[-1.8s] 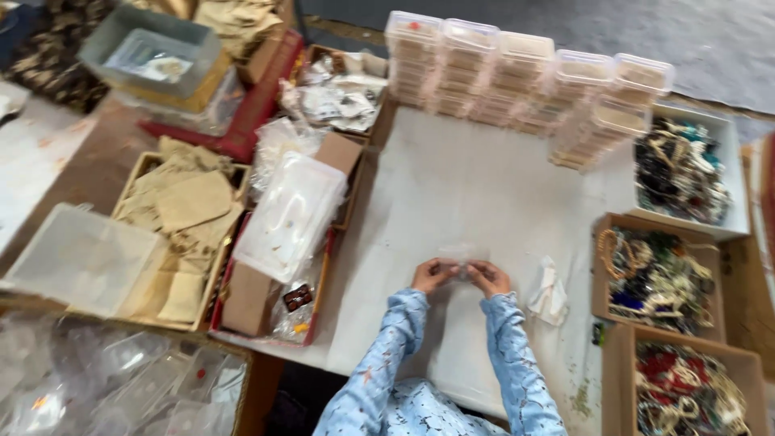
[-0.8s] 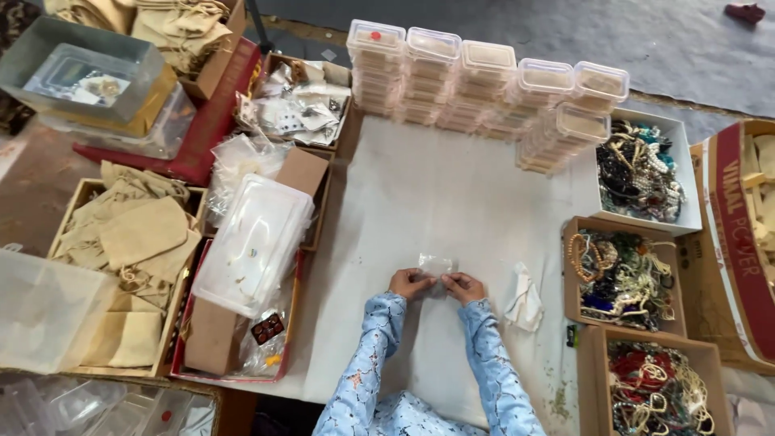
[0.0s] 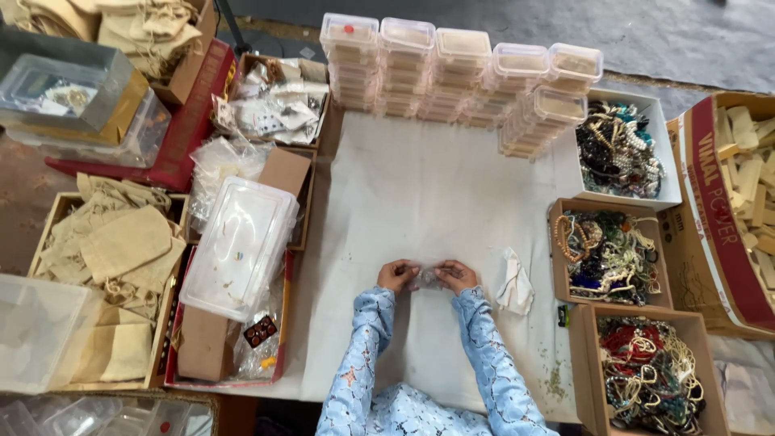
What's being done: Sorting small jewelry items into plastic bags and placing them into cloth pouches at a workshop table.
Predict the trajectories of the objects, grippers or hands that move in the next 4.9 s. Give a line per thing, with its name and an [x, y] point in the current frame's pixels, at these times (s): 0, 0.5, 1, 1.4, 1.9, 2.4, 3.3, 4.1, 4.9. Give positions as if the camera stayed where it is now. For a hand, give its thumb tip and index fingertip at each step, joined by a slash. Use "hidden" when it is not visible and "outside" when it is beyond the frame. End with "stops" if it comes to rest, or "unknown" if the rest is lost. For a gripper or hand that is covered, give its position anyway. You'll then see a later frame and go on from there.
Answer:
small clear plastic bag with jewelry: [426, 279] [423, 277] [423, 273] [424, 273] [425, 265] [424, 265] [436, 258] [435, 274] [438, 268]
left hand: [417, 269]/[419, 264] [405, 267]/[414, 260] [417, 269]/[414, 257] [416, 267]/[413, 256] [418, 272]/[411, 256] [415, 264]/[402, 248] [421, 251]/[418, 247] [422, 263]/[422, 263] [422, 269]/[419, 267]
right hand: [438, 271]/[439, 264] [440, 274]/[439, 266] [441, 267]/[438, 258] [433, 277]/[435, 261] [440, 271]/[444, 256] [441, 271]/[440, 256] [449, 256]/[449, 259] stops

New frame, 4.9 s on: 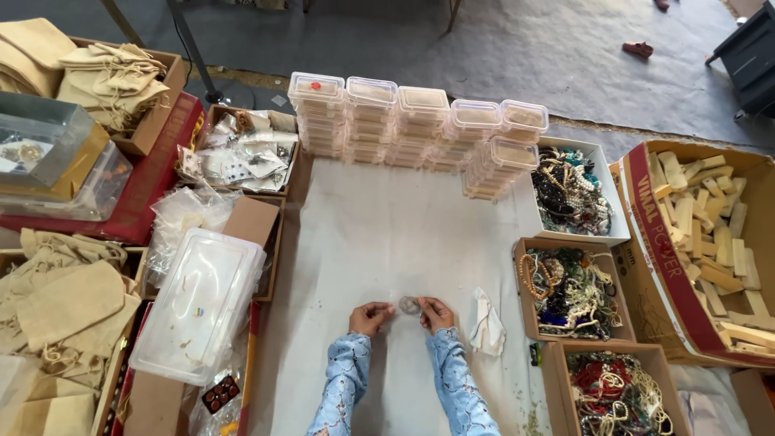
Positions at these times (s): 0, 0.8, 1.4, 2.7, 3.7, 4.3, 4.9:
small clear plastic bag with jewelry: [409, 305] [407, 302] [411, 298] [399, 296] stops
beige cloth drawstring pouch: hidden hidden hidden hidden hidden [44, 405] [13, 433]
left hand: [392, 308]/[390, 306] [382, 293]/[379, 299] [390, 297]/[393, 304] [367, 431]/[366, 401] [121, 391]/[91, 386] [90, 391]/[57, 401] [9, 413]/outside
right hand: [420, 298]/[417, 299] [422, 295]/[430, 296] [426, 294]/[431, 293] [417, 301]/[427, 285] [410, 286]/[422, 276] [408, 292]/[417, 279] [410, 296]/[419, 280]

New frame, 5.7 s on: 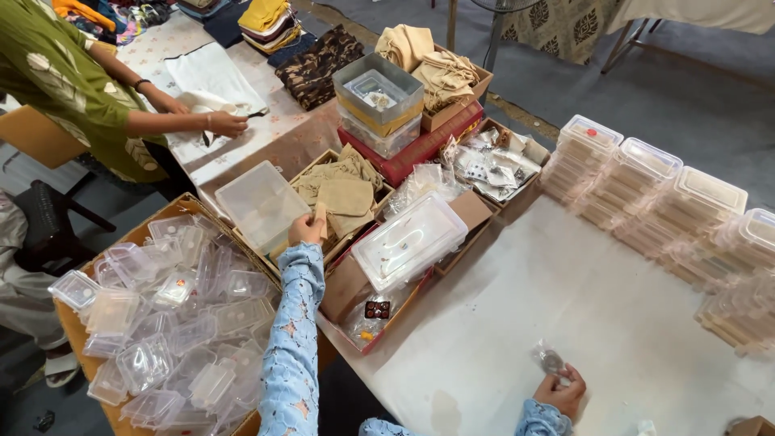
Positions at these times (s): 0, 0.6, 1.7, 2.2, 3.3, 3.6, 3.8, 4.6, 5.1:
beige cloth drawstring pouch: [320, 219] [397, 229] [499, 373] [503, 375] [529, 392] [529, 395] [531, 390] [530, 386] [535, 363]
left hand: [324, 218]/[317, 218] [385, 220]/[384, 219] [497, 372]/[495, 359] [503, 370]/[500, 365] [517, 378]/[525, 371] [518, 380]/[524, 373] [522, 392]/[526, 386] [514, 388]/[524, 381] [530, 366]/[529, 363]
right hand: [556, 374]/[571, 365] [555, 370]/[572, 365] [520, 392]/[527, 389] [527, 391]/[533, 391] [424, 422]/[452, 372] [427, 415]/[453, 371] [435, 413]/[461, 376] [436, 409]/[461, 379] [568, 388]/[578, 384]

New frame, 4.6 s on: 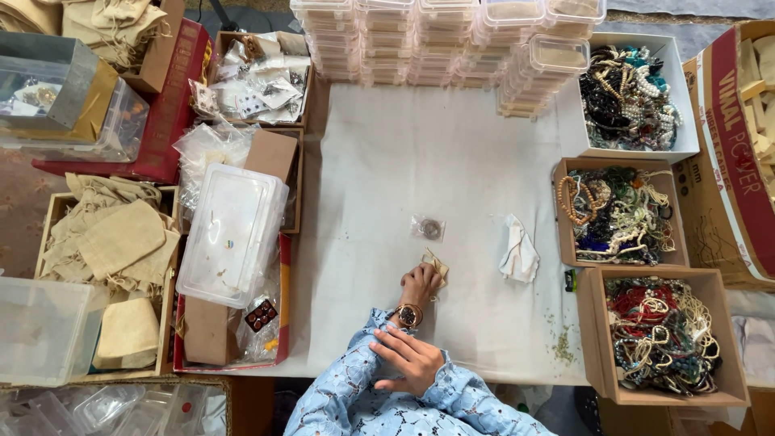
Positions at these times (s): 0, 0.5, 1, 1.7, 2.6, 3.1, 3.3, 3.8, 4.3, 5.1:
beige cloth drawstring pouch: [435, 270] [426, 250] [426, 263] [426, 263] [430, 262] [432, 264] [430, 265] [435, 265] [439, 265] [431, 263]
left hand: [425, 282]/[428, 271] [424, 257]/[422, 253] [422, 265]/[421, 262] [422, 262]/[423, 262] [422, 269]/[422, 259] [427, 270]/[425, 261] [424, 267]/[422, 260] [429, 267]/[429, 265] [432, 265]/[432, 262] [424, 270]/[426, 265]
right hand: [375, 384]/[375, 341] [456, 262]/[461, 250] [456, 265]/[455, 261] [453, 267]/[449, 265] [450, 273]/[452, 269] [454, 269]/[455, 267] [461, 264]/[456, 265] [458, 270]/[452, 268] [454, 272]/[458, 274] [460, 255]/[448, 259]

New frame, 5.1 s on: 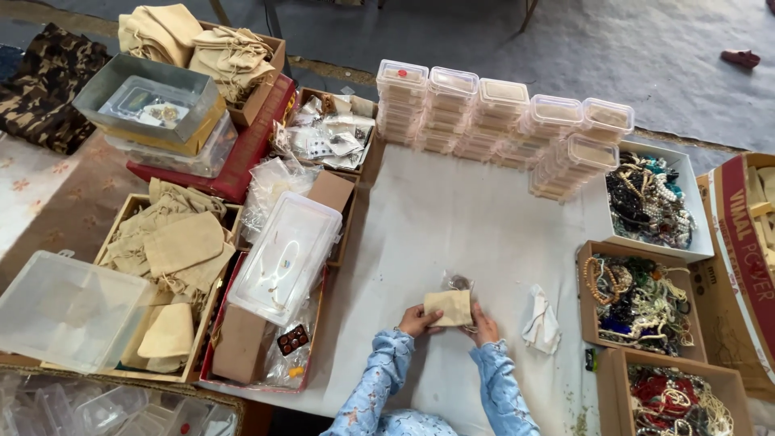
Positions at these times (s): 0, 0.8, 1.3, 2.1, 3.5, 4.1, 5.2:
small clear plastic bag with jewelry: [458, 282] [458, 282] [458, 282] [484, 299] [462, 311] [459, 312] hidden
left hand: [442, 311]/[444, 308] [451, 324]/[447, 284] [450, 314]/[438, 280] [452, 316]/[440, 279] [451, 324]/[447, 284] stops
right hand: [477, 305]/[464, 307] [450, 317]/[451, 303] [475, 290]/[478, 280] [475, 300]/[481, 284] [462, 308]/[461, 295] [460, 306]/[469, 290] [451, 305]/[459, 292]

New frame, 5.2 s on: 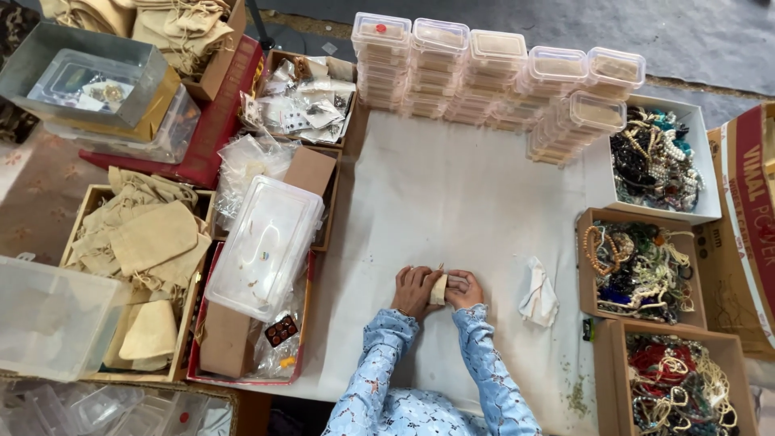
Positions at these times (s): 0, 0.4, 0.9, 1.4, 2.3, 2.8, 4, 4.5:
beige cloth drawstring pouch: [437, 288] [436, 288] [440, 290] [473, 283] [462, 287] [452, 291] [454, 302] [454, 301]
left hand: [443, 306]/[440, 270] [442, 306]/[438, 268] [449, 312]/[429, 269] [421, 267]/[427, 265] [418, 262]/[429, 265] [464, 304]/[459, 294] [448, 281]/[454, 282] [449, 281]/[454, 283]
right hand: [443, 286]/[451, 272] [447, 283]/[456, 265] [445, 286]/[449, 279] [495, 278]/[502, 270] [484, 279]/[487, 269] [465, 293]/[466, 285] [459, 300]/[466, 287] [453, 299]/[462, 287]

